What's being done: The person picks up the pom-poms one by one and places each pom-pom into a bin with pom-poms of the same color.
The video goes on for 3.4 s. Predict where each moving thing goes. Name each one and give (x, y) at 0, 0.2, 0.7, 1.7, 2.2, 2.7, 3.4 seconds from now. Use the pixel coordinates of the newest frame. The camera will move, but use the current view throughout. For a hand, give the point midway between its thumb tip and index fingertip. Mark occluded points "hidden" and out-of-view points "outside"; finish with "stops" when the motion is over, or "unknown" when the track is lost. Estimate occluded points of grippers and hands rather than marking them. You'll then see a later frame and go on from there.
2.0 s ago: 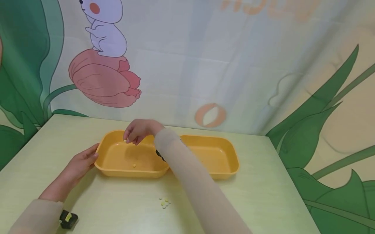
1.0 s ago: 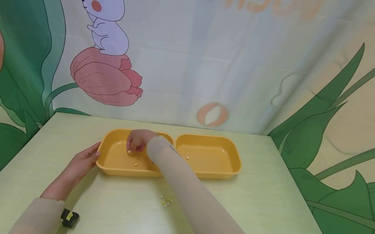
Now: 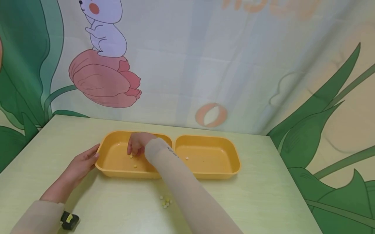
right hand: (137, 152) (135, 148) (144, 130) (178, 165) (180, 184) (177, 195) (174, 197)

